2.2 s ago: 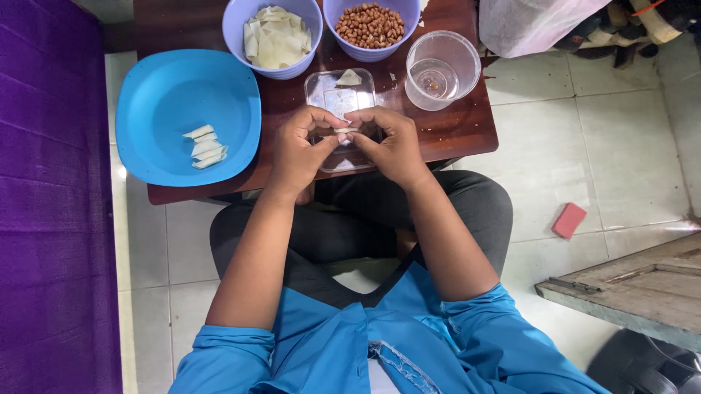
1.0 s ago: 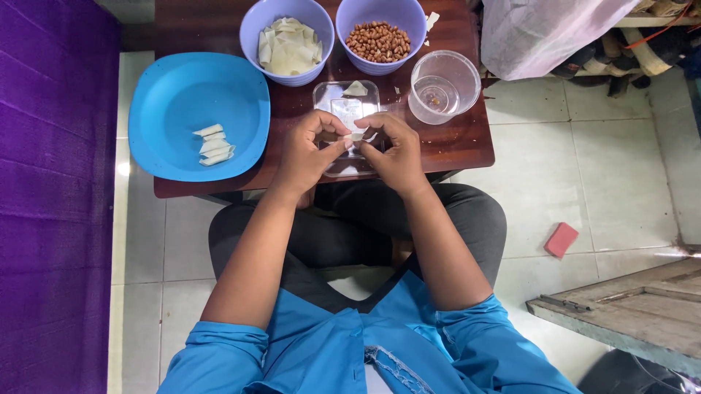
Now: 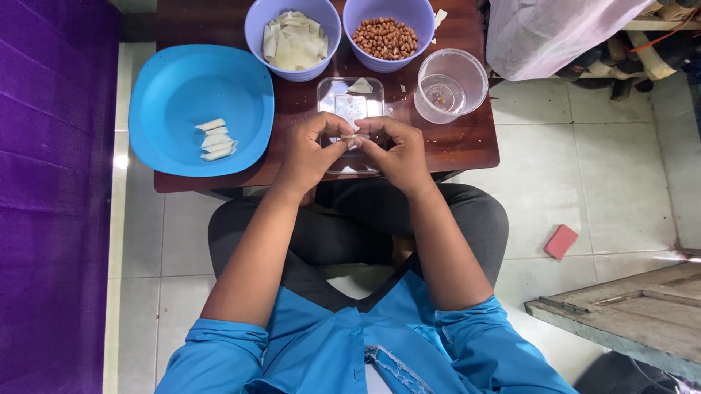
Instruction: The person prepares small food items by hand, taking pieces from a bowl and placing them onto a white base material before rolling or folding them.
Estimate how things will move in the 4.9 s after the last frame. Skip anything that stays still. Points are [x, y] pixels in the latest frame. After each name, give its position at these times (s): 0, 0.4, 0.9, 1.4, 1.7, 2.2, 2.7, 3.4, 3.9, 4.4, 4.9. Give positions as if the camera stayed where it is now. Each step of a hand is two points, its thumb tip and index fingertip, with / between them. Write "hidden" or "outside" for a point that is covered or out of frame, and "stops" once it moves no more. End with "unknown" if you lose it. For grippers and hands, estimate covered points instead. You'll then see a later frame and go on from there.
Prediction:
right hand: [353, 141]/[356, 127] [353, 141]/[356, 127] [361, 139]/[364, 125] [359, 142]/[366, 127] [361, 140]/[364, 124] [362, 139]/[364, 122] [358, 142]/[361, 128] [358, 143]/[361, 130] [357, 143]/[361, 128] [358, 143]/[361, 126] [364, 136]/[373, 123]

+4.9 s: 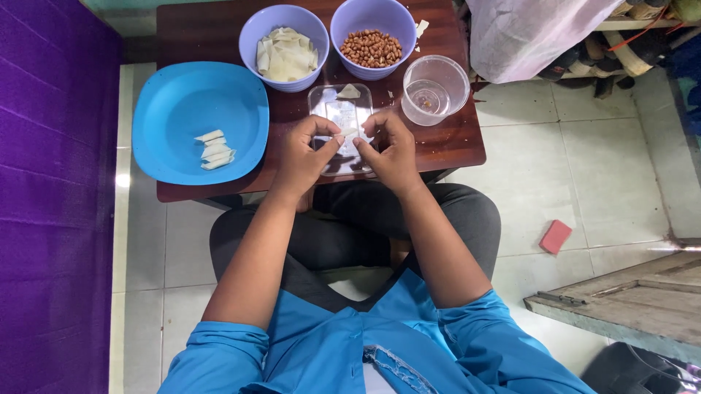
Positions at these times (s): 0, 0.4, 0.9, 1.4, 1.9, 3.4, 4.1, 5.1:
right hand: [354, 140]/[363, 128] [346, 146]/[347, 142] [349, 143]/[350, 143] [349, 142]/[352, 142] [348, 146]/[350, 141] stops

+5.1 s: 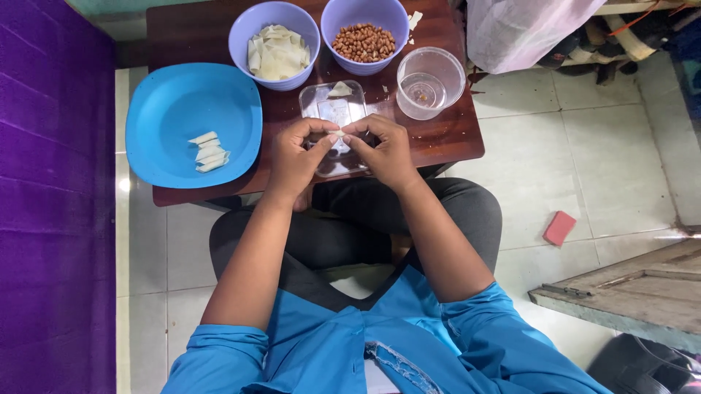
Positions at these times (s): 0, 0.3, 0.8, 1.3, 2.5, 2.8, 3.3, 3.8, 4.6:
small white rolled wrapper: [338, 134] [341, 123] [339, 127] [338, 130] [386, 192] [387, 194] [319, 163] [188, 132] [172, 142]
left hand: [335, 139]/[337, 129] [327, 131]/[328, 114] [340, 139]/[337, 123] [339, 137]/[336, 126] [393, 198]/[394, 187] [387, 203]/[385, 192] [293, 190]/[287, 173] [150, 168]/[143, 151] [159, 158]/[158, 144]
right hand: [343, 138]/[344, 133] [352, 130]/[354, 124] [344, 134]/[345, 128] [344, 135]/[344, 130] [388, 197]/[391, 190] [391, 198]/[394, 191] [317, 169]/[320, 164] [203, 134]/[197, 130] [187, 131]/[173, 136]

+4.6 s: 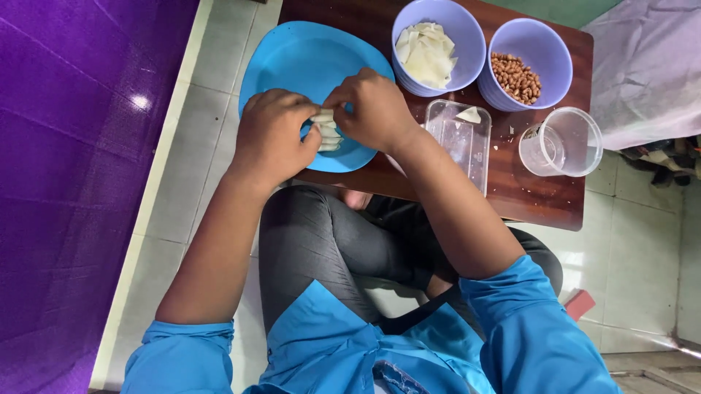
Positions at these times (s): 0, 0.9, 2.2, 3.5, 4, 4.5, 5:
small white rolled wrapper: [324, 114] hidden [331, 97] stops
left hand: [312, 127]/[315, 112] [368, 148]/[371, 124] [331, 145]/[324, 117] [456, 174]/[466, 127] [453, 169]/[462, 127] stops
right hand: [347, 111]/[330, 109] [422, 181]/[423, 168] [336, 159]/[346, 105] [466, 162]/[476, 142] [465, 162]/[475, 144] [465, 163]/[475, 145] [472, 160]/[481, 143]

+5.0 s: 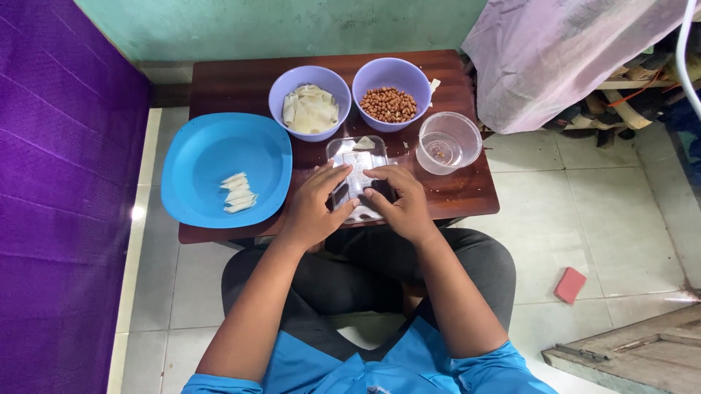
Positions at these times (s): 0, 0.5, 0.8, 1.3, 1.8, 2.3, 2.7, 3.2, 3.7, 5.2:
left hand: [357, 202]/[353, 167] [357, 197]/[360, 179] [351, 163]/[351, 139] [384, 123]/[387, 101] [378, 119]/[377, 112] [379, 115]/[378, 109] [379, 111]/[380, 105] [381, 109]/[382, 91] stops
right hand: [366, 190]/[365, 174] [378, 174]/[379, 163] [392, 148]/[395, 119] [387, 114]/[389, 102] [392, 111]/[391, 110] [397, 116]/[395, 109] [395, 113]/[393, 107] [392, 112]/[390, 101] stops

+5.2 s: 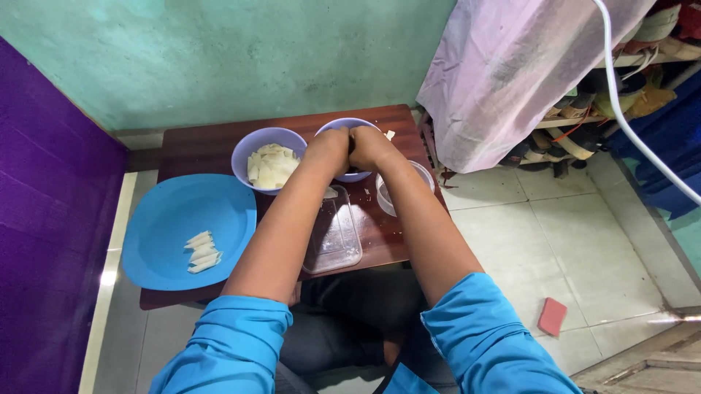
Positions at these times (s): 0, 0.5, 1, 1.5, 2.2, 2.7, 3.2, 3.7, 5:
flat white wrapper sheet: hidden hidden hidden hidden [276, 160] [306, 235] [315, 233] [314, 228] [308, 229]
left hand: [339, 157]/[341, 142] [339, 151]/[341, 141] [296, 143]/[301, 129] [254, 176]/[258, 170] [259, 173]/[262, 168] [299, 239]/[305, 235] [309, 240]/[307, 235] [308, 236]/[305, 233] [289, 229]/[297, 225]
right hand: [352, 157]/[348, 149] [347, 153]/[344, 144] [321, 136]/[319, 134] [289, 166]/[287, 161] [287, 163]/[280, 159] [311, 234]/[312, 234] [324, 234]/[326, 226] [324, 231]/[327, 222] [325, 230]/[328, 216]

